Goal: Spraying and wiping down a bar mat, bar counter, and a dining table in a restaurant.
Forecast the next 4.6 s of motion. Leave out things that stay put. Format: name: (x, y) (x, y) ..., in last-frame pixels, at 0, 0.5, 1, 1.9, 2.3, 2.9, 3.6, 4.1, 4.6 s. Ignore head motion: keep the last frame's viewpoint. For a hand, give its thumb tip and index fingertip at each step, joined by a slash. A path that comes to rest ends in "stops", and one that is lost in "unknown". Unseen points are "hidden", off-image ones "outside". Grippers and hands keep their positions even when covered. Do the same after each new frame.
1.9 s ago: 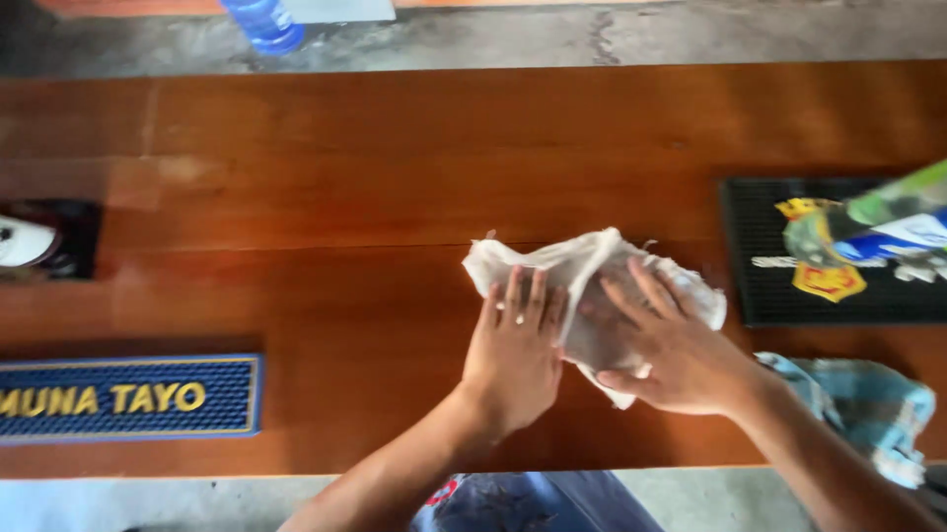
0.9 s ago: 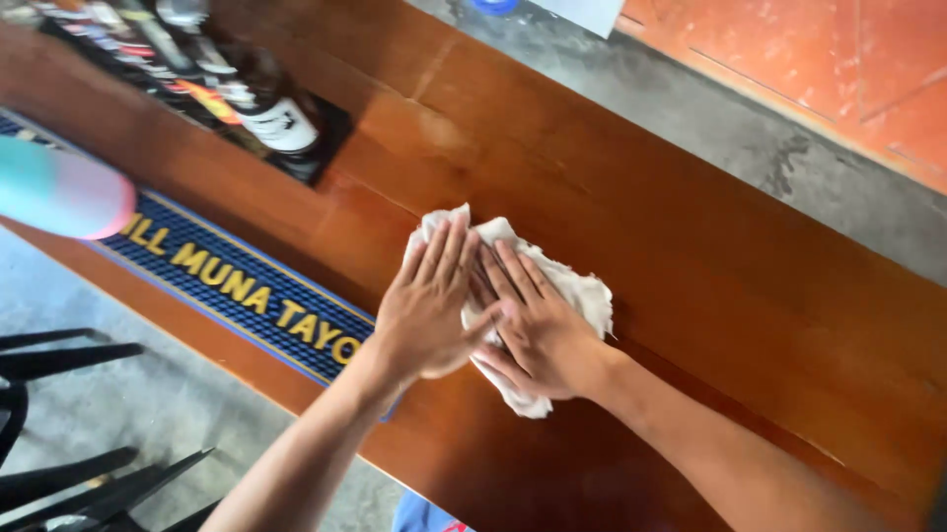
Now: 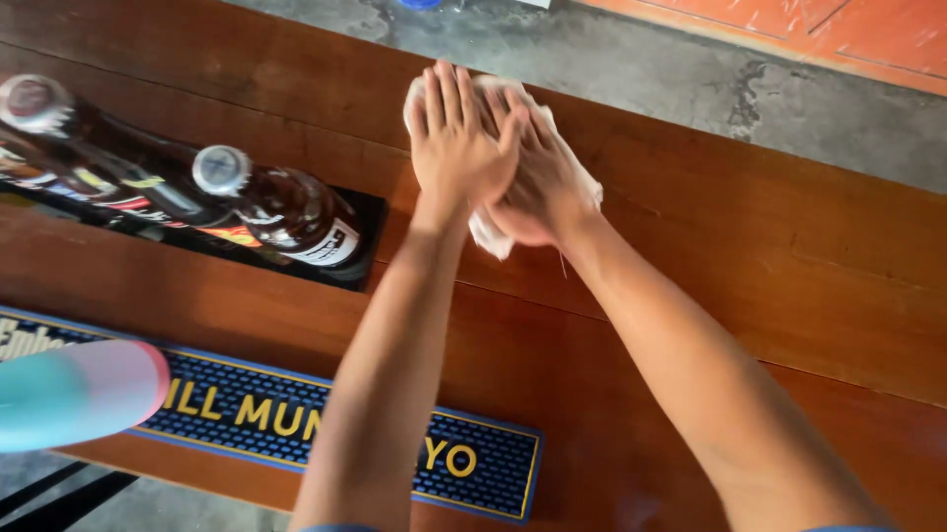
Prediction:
white cloth: (500, 155) (505, 188) (558, 345) (858, 435) (904, 411) (842, 254) (838, 237) (846, 318) (830, 276)
left hand: (518, 112)/(456, 69) (518, 178)/(460, 125) (601, 380)/(540, 282) outside/(883, 384) outside/(929, 356) (893, 259)/(835, 181) (859, 265)/(804, 188) (869, 399)/(779, 283) (870, 292)/(837, 229)
right hand: (462, 179)/(465, 104) (495, 253)/(492, 177) (560, 436)/(553, 345) (847, 516)/(904, 448) (835, 458)/(886, 388) (790, 291)/(829, 224) (794, 301)/(825, 228) (850, 368)/(841, 289) (800, 330)/(832, 248)

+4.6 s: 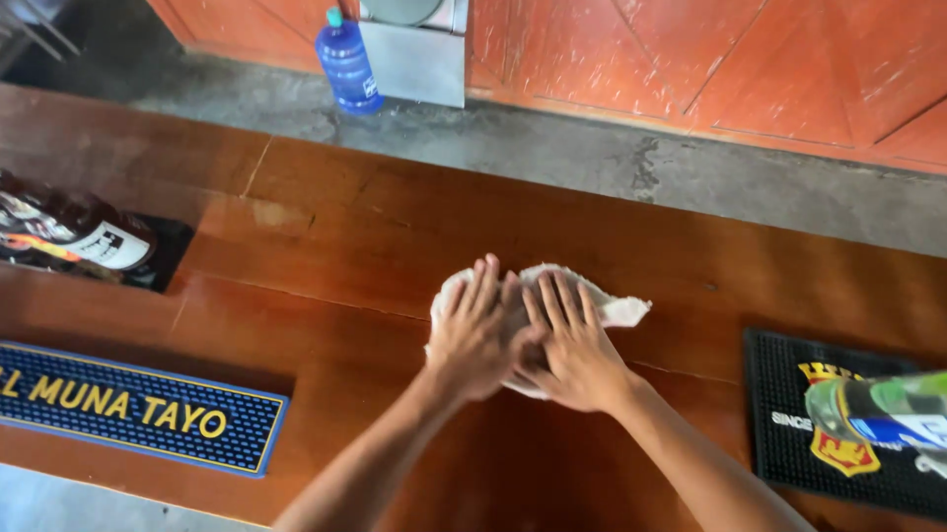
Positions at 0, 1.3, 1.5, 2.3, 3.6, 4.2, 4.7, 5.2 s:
white cloth: (521, 318) (218, 264) (192, 260) (312, 521) (608, 330) (425, 513) (430, 482) outside
left hand: (537, 330)/(512, 275) (286, 282)/(274, 238) (254, 277)/(244, 238) (340, 507)/(380, 440) (633, 312)/(647, 257) (493, 521)/(488, 448) (283, 489)/(295, 474) (65, 360)/outside
right hand: (517, 372)/(528, 293) (301, 294)/(290, 247) (269, 280)/(269, 242) (385, 529)/(410, 480) (639, 352)/(665, 295) outside/(494, 487) (440, 492)/(476, 421) (320, 449)/(337, 365)

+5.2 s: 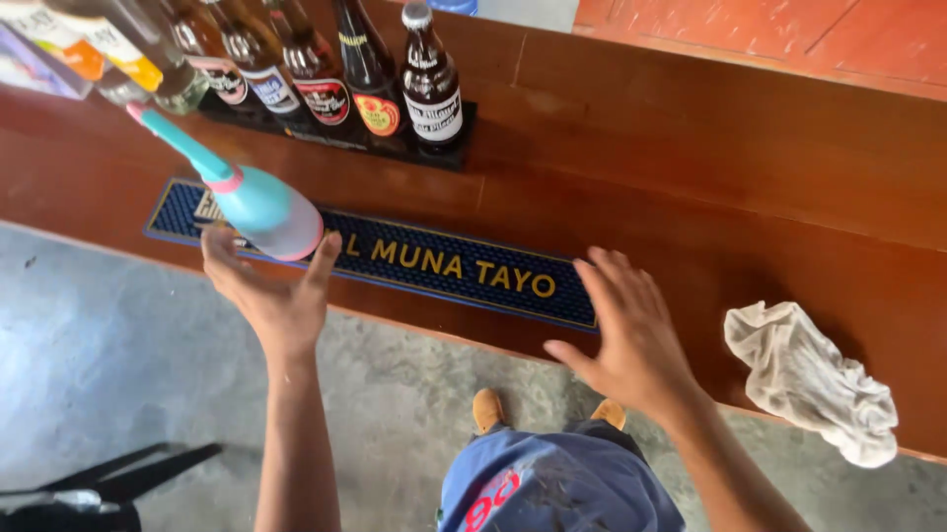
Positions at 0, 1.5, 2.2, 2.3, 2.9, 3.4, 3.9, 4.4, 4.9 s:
long blue Embassy bar mat: (373, 251) (533, 281) (591, 320) (606, 327) (698, 351) (682, 288) (745, 259) (737, 267) (725, 276)
teal and pink spray bottle: (254, 204) (214, 235) (250, 344) stops
left hand: (331, 239)/(234, 230) (280, 259)/(195, 220) (400, 282)/(375, 240) (399, 286)/(368, 242) (344, 298)/(331, 254) (427, 218)/(404, 201) (495, 262)/(459, 181) (495, 265)/(468, 199) (596, 298)/(579, 210)
right hand: (557, 345)/(582, 263) (718, 317)/(754, 326) (782, 381)/(821, 377) (785, 396)/(818, 388) (898, 395)/(935, 339) (869, 325)/(904, 300) (843, 338)/outside (822, 346)/outside (763, 338)/(813, 259)

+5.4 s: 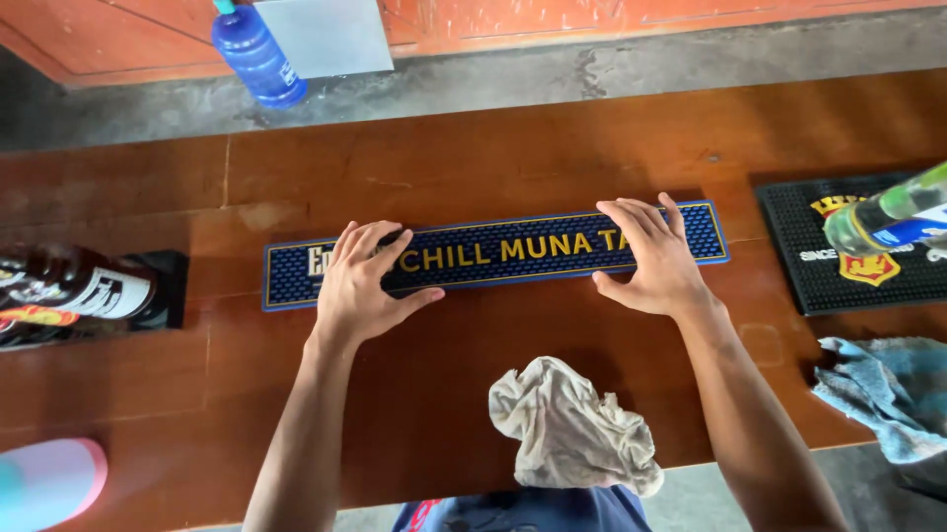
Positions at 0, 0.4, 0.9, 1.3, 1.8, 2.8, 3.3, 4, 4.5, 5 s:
white cloth: (571, 429) (571, 429) (571, 429) (571, 429) (571, 429) (571, 429) (571, 429) (571, 429) (571, 429) (547, 351)
long blue Embassy bar mat: (496, 253) (503, 257) (495, 265) (483, 244) (499, 240) (432, 270) (395, 272) (475, 210) (492, 181) (483, 156)
left hand: (441, 295)/(411, 233) (440, 297)/(415, 238) (423, 309)/(408, 239) (410, 290)/(392, 230) (429, 276)/(408, 238) (497, 341)/(484, 303) (450, 339)/(438, 310) (521, 280)/(513, 251) (530, 254)/(520, 227) (525, 303)/(512, 275)
right hand: (595, 276)/(598, 205) (594, 280)/(599, 214) (592, 290)/(594, 203) (582, 271)/(596, 182) (587, 263)/(576, 240) (599, 271)/(630, 242) (550, 300)/(575, 292) (661, 213)/(668, 208) (685, 182)/(700, 172) (570, 379)/(568, 339)

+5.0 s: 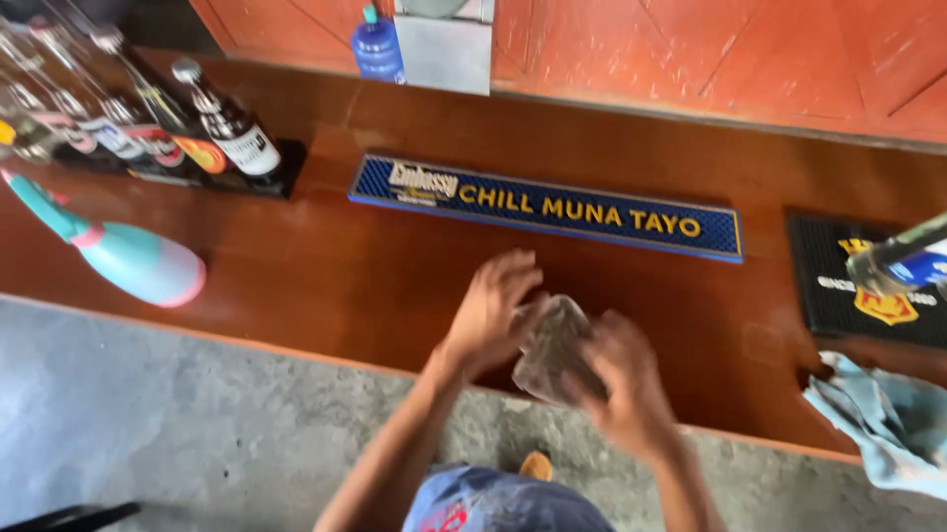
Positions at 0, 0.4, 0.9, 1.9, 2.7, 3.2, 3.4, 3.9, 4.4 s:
white cloth: (553, 349) (499, 312) (365, 253) (433, 294) (433, 294) (390, 309) (372, 342) (114, 430) outside
light blue striped towel: (885, 421) (885, 421) (885, 421) (885, 421) (866, 334) (791, 407) (690, 378) (314, 416) outside
left hand: (543, 305)/(536, 278) (411, 335)/(407, 310) (358, 316)/(355, 281) (531, 390)/(547, 357) (601, 417)/(614, 381) (394, 349)/(387, 326) (376, 369)/(372, 361) (231, 419)/(224, 376) outside
right hand: (570, 381)/(575, 344) (499, 345)/(496, 295) (386, 311)/(366, 254) (615, 398)/(649, 356) (823, 373)/(852, 367) (811, 449)/(813, 441) (726, 419)/(730, 401) (350, 461)/(353, 425) outside

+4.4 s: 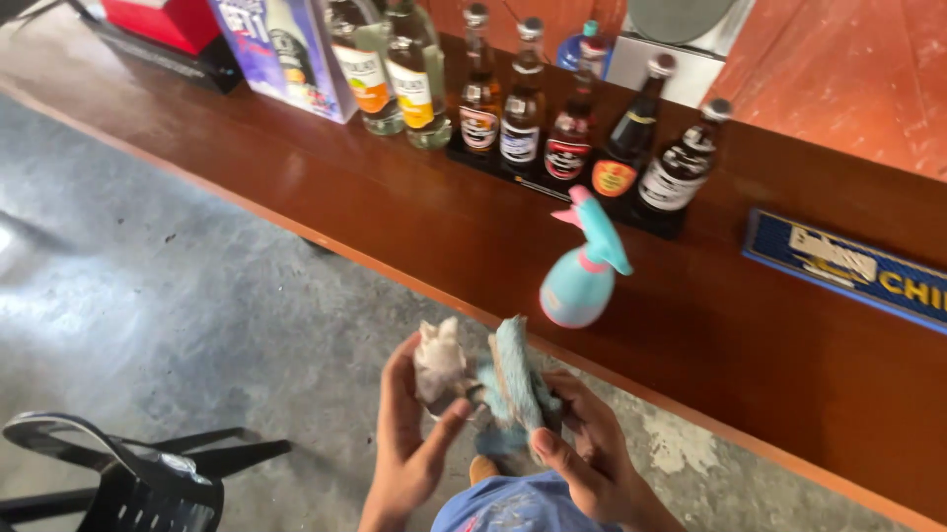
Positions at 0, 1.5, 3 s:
white cloth: (442, 365) (480, 167) hidden
light blue striped towel: (512, 392) (523, 258) outside
left hand: (471, 407)/(426, 334) (515, 210)/(509, 188) outside
right hand: (540, 440)/(525, 387) (552, 294)/(570, 224) unknown

